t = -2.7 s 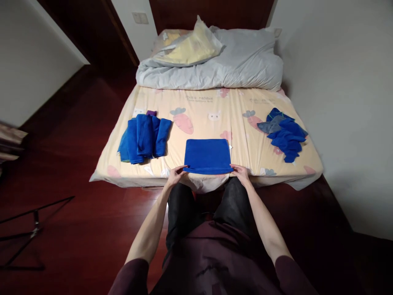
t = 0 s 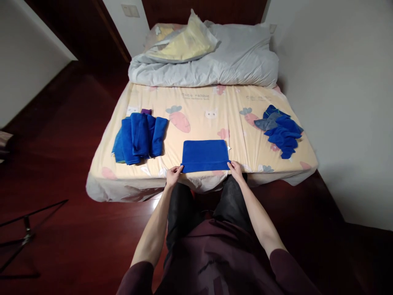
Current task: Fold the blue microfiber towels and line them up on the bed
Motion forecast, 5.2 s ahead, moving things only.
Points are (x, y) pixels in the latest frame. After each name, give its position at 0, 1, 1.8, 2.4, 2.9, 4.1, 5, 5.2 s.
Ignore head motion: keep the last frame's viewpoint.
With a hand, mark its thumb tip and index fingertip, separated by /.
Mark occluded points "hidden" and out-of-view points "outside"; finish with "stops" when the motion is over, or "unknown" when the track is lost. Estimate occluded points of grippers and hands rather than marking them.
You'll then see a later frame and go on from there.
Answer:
left hand: (183, 166)/(183, 170) (182, 165)/(181, 164) (183, 165)/(181, 164) (184, 167)/(182, 164) (188, 170)/(191, 162) (184, 163)/(184, 160) stops

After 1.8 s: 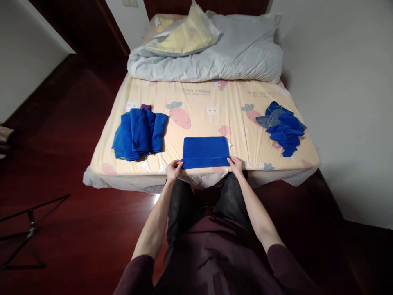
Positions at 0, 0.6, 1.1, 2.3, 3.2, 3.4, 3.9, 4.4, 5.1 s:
left hand: (183, 162)/(181, 161) (184, 163)/(183, 160) (188, 167)/(191, 159) (184, 160)/(185, 157) stops

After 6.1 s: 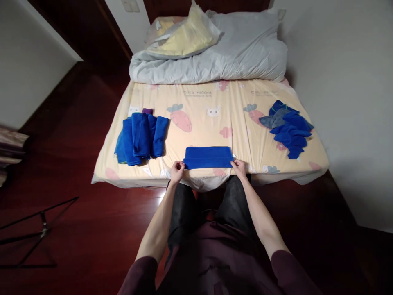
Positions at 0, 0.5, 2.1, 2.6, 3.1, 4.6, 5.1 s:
right hand: (232, 161)/(234, 167) (231, 163)/(234, 167) (230, 166)/(228, 158) (232, 164)/(229, 157) (229, 160)/(237, 165) (231, 158)/(233, 163) (231, 158)/(234, 164)

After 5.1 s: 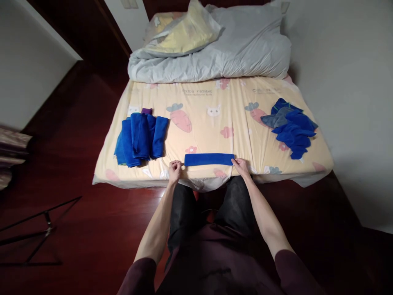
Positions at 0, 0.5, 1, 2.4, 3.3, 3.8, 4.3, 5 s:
blue microfiber towel: (209, 160) (210, 158) (210, 159) (156, 141) (159, 140) (148, 135) (161, 131) (162, 128)
left hand: (179, 162)/(182, 165) (190, 171)/(190, 173) (200, 160)/(198, 165) (159, 140)/(157, 135) (162, 137)/(158, 131) (150, 135)/(116, 114) (166, 129)/(153, 117) (164, 129)/(167, 124)
right hand: (231, 159)/(235, 165) (233, 151)/(235, 152) (226, 160)/(221, 156) (162, 154)/(166, 148) (162, 154)/(166, 147) (168, 153)/(177, 128) (177, 161)/(185, 138) (233, 201)/(233, 193)

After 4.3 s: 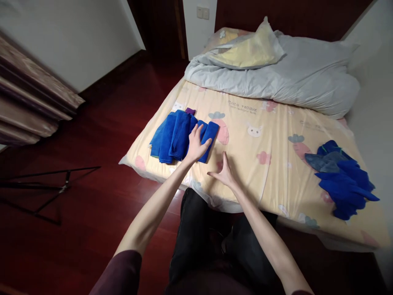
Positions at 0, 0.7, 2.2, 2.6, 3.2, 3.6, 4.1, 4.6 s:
blue microfiber towel: (209, 141) (202, 134) (197, 139) stops
blue microfiber towel: (347, 188) (347, 188) (350, 190) (326, 192) (285, 202) (277, 204) (264, 228) (233, 290)
blue microfiber towel: hidden hidden hidden (342, 209) (347, 206) (329, 198) (341, 203) outside
left hand: (212, 140)/(203, 124) (202, 135)/(206, 131) unknown
right hand: (209, 174)/(224, 153) (254, 242)/(256, 232) (332, 198)/(332, 193) (291, 207)/(286, 195) (268, 224)/(265, 211) (282, 213)/(282, 206) (349, 211)/(341, 207) (367, 196)/outside

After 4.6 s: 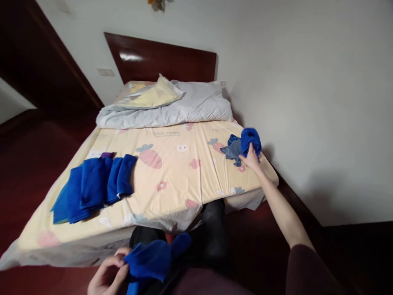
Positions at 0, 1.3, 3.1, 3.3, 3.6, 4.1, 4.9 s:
blue microfiber towel: (152, 260) (152, 253) (126, 278) (128, 270) (148, 247) (163, 228) (188, 215)
blue microfiber towel: (251, 143) (240, 157) stops
left hand: (131, 262)/(121, 267) (170, 258)/(176, 249) unknown
right hand: (239, 157)/(247, 145) (176, 253)/(182, 263) (223, 250)/(218, 254) (225, 232)/(222, 235) (243, 212)/(240, 211) (259, 187)/(257, 185) (253, 172)/(253, 172)

